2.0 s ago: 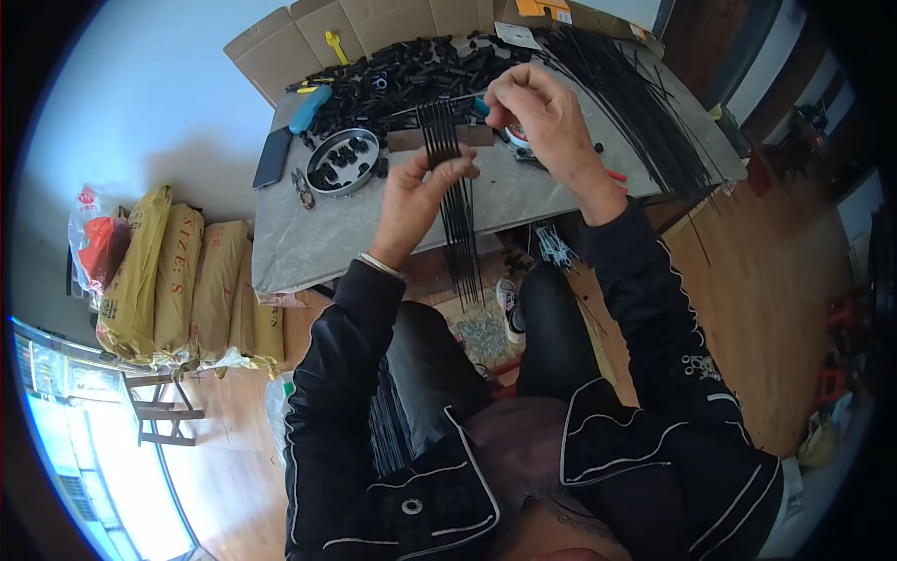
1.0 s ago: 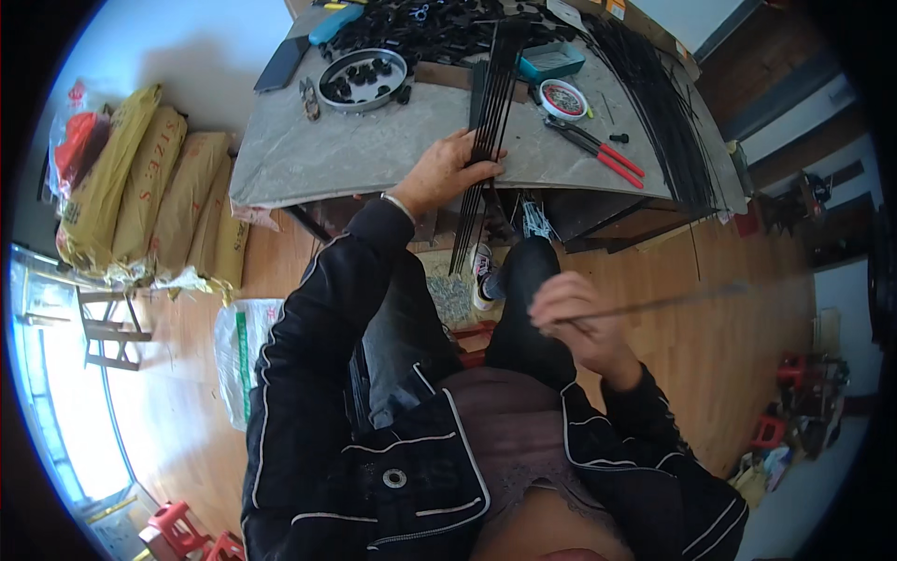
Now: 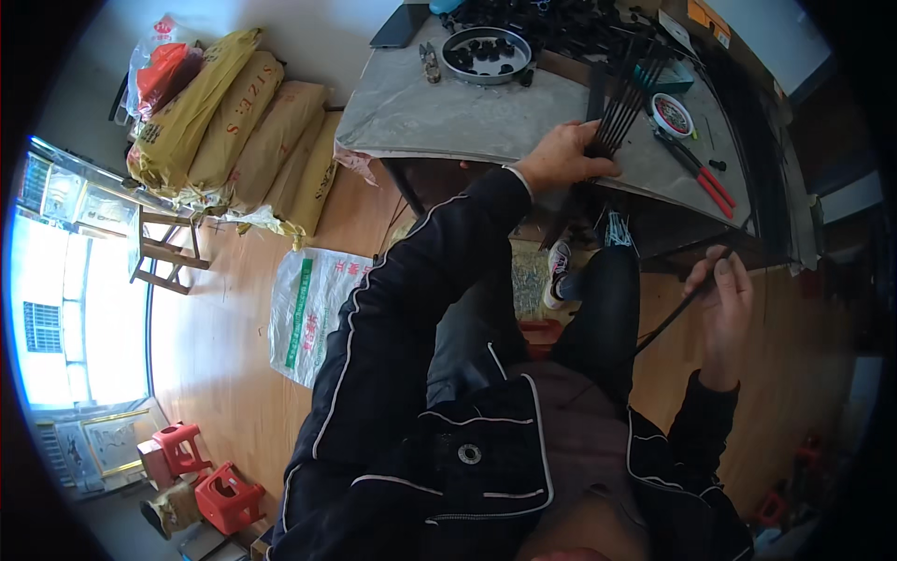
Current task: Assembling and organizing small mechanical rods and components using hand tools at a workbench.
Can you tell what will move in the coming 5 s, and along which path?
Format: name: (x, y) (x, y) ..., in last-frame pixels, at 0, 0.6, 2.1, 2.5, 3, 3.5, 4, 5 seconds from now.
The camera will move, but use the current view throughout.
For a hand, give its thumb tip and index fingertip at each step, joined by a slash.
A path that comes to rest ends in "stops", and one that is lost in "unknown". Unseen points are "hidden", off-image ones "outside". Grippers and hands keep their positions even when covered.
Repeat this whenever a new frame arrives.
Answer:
bundle of black umbrella ribs on a wire: (607, 137) (593, 140) (590, 148) (591, 143) (590, 171) stops
single black umbrella rib: (677, 311) (691, 264) (596, 180) (611, 189) (535, 181) (457, 221) (461, 222) (440, 235)
left hand: (606, 169)/(611, 147) (600, 173)/(605, 136) (590, 155)/(596, 148) (596, 168)/(595, 134) (536, 202)/(540, 187) (465, 196)/(476, 203) (466, 198)/(476, 206) (418, 206)/(428, 213)
right hand: (723, 258)/(708, 249) (731, 234)/(715, 218) (625, 133)/(609, 134) (639, 152)/(621, 149) (545, 228)/(541, 222) (522, 306)/(516, 307) (506, 308)/(504, 308) (549, 274)/(542, 272)

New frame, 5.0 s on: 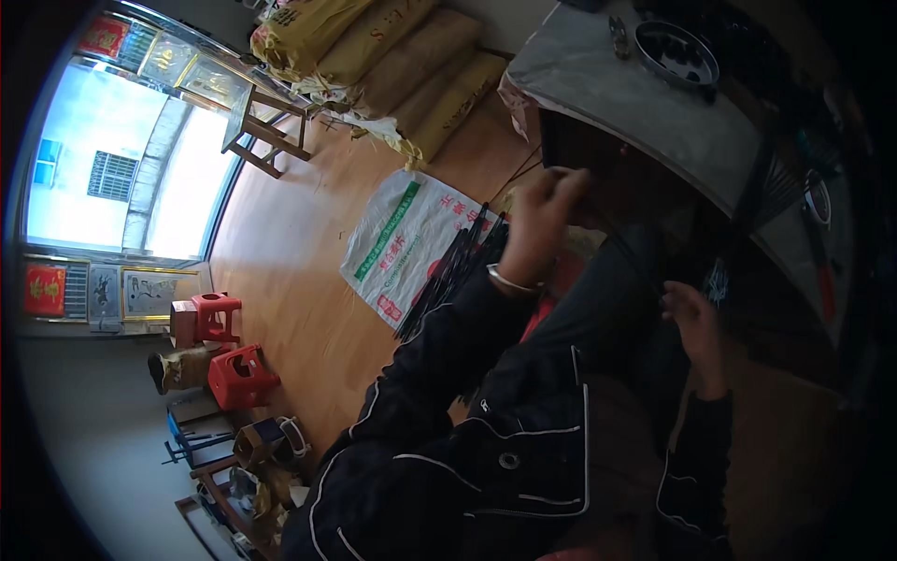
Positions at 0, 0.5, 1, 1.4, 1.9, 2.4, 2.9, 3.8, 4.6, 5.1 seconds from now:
bundle of black umbrella ribs on a wire: (764, 189) (764, 189) (764, 189) (762, 187) (764, 203) (794, 211) (828, 222) (816, 204) stops
single black umbrella rib: (596, 215) (414, 165) hidden hidden hidden hidden hidden hidden hidden hidden
left hand: (586, 175)/(590, 187) (352, 153)/(336, 148) (555, 247)/(559, 250) (695, 222)/(695, 214) (731, 193)/(722, 175) (811, 167)/(813, 173) (821, 187)/(821, 194) (804, 131)/(813, 149) (806, 137)/(815, 153) (808, 140)/(816, 155)
right hand: (668, 299)/(661, 293) (683, 317)/(679, 312) (735, 307)/(729, 301) (682, 245)/(682, 244) (689, 247)/(680, 249) (695, 246)/(690, 243) (841, 144)/(843, 126) (837, 136)/(831, 120) stops

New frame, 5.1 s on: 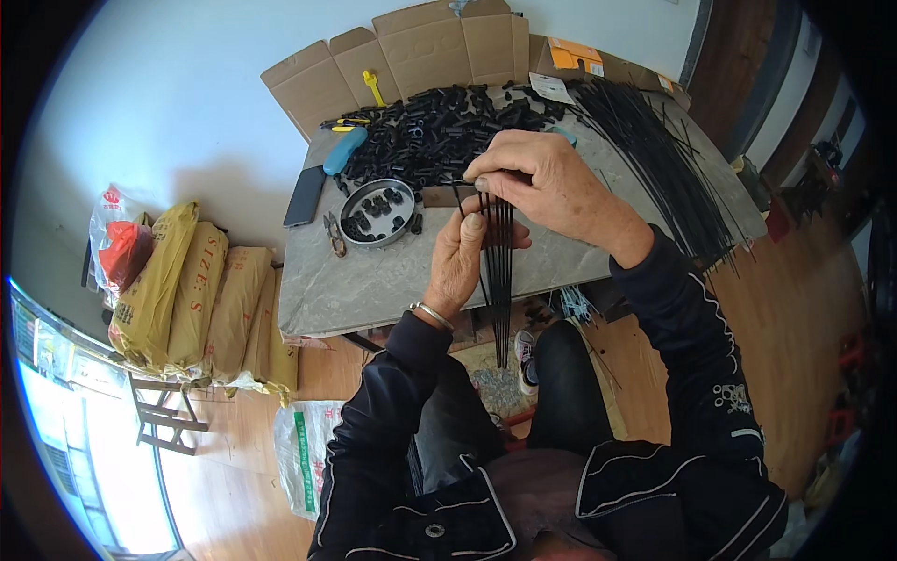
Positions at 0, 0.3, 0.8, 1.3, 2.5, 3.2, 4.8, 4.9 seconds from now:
bundle of black umbrella ribs on a wire: (498, 269) (499, 272) (484, 273) (496, 269) (517, 276) (522, 283) (504, 268) (504, 268)
single black umbrella rib: hidden hidden hidden hidden (590, 155) (550, 197) (528, 260) (528, 260)
left hand: (471, 209)/(500, 197) (512, 231)/(523, 234) (514, 308)/(510, 258) (514, 314)/(502, 243) (524, 307)/(505, 256) (526, 305)/(509, 253) (512, 197)/(518, 188) (512, 198)/(518, 188)
right hand: (489, 178)/(475, 172) (479, 187)/(470, 183) (507, 132)/(490, 131) (661, 160)/(667, 164) (546, 91)/(535, 77) (541, 179)/(540, 198) (520, 229)/(518, 228) (520, 229)/(518, 228)

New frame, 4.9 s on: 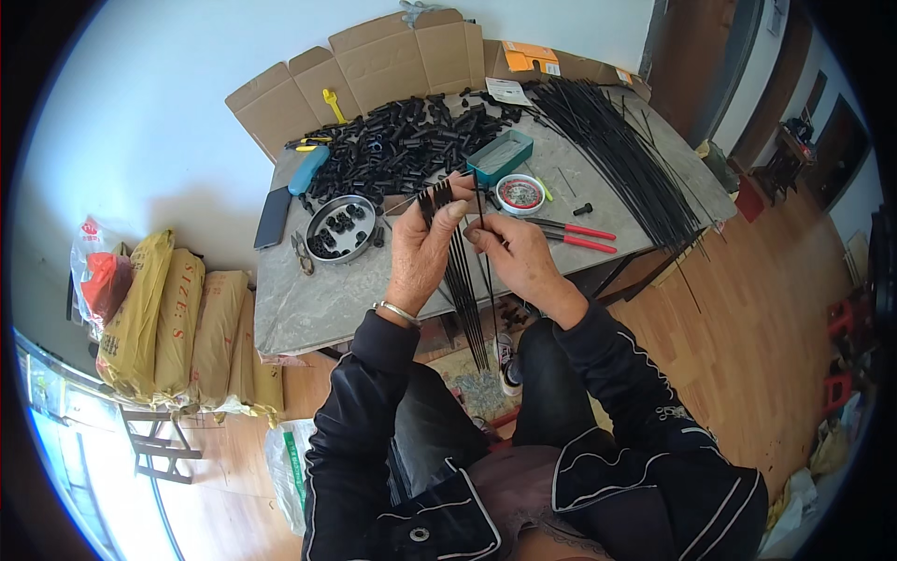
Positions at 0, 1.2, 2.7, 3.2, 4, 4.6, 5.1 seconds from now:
bundle of black umbrella ribs on a wire: (460, 273) (443, 249) (483, 282) (478, 284) (480, 275) (492, 290) (486, 295)
left hand: (461, 204)/(468, 195) (461, 231)/(472, 230) (501, 297)/(507, 293) (495, 310)/(491, 298) (487, 313)/(460, 244) (505, 329)/(484, 260) (503, 326)/(466, 272)
right hand: (476, 234)/(475, 233) (437, 231)/(421, 244) (452, 202)/(450, 178) (451, 219)/(443, 209) (470, 273)/(462, 268) (477, 289)/(470, 286) (487, 220)/(475, 210)

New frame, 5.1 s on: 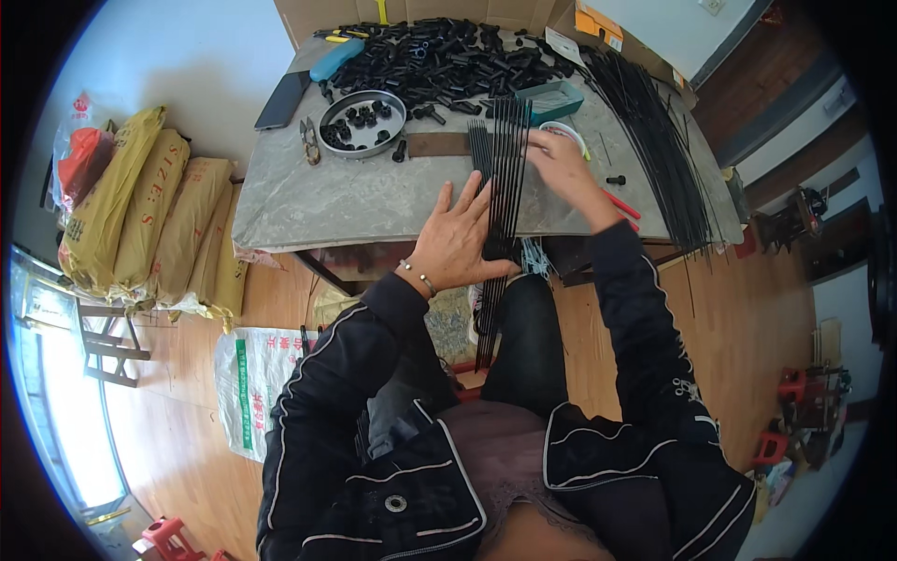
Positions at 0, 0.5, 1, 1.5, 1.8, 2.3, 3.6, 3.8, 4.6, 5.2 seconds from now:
right hand: (520, 157)/(509, 144) (483, 145)/(475, 126) (543, 102)/(542, 99) (546, 83)/(548, 80) (512, 119)/(506, 114) (502, 136)/(497, 134) (511, 134)/(508, 129) (511, 134)/(509, 130) (509, 133)/(507, 130) (495, 130)/(489, 125)

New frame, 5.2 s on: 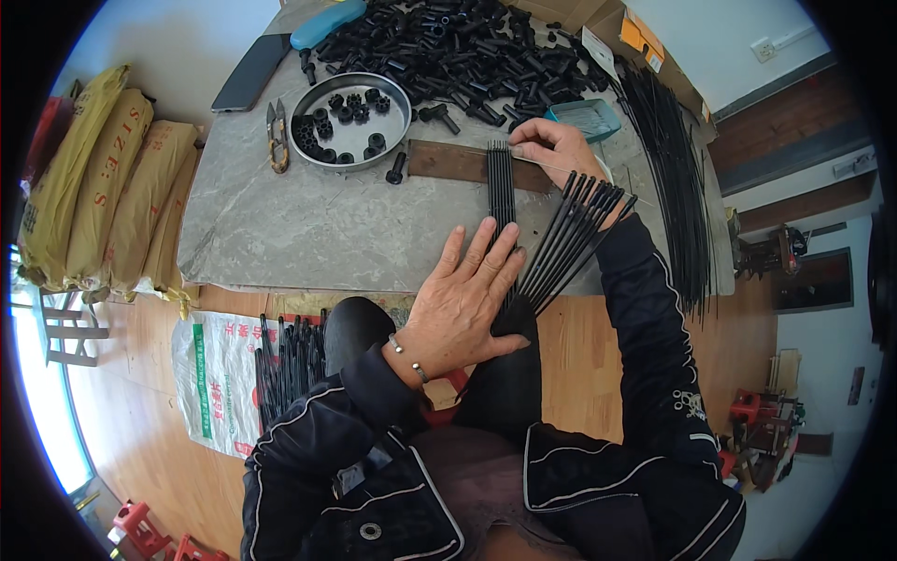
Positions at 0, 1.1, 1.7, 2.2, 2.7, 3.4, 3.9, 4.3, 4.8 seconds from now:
bundle of black umbrella ribs on a wire: hidden (527, 295) (525, 287) (528, 291) (529, 293) (528, 291) (527, 289) (521, 281) (513, 273)
right hand: (522, 149)/(515, 139) (544, 145)/(540, 139) (544, 151)/(539, 145) (545, 147)/(539, 142) (525, 150)/(502, 133) (527, 146)/(500, 138) (525, 147)/(501, 140) (536, 148)/(535, 133) (571, 108)/(569, 106)

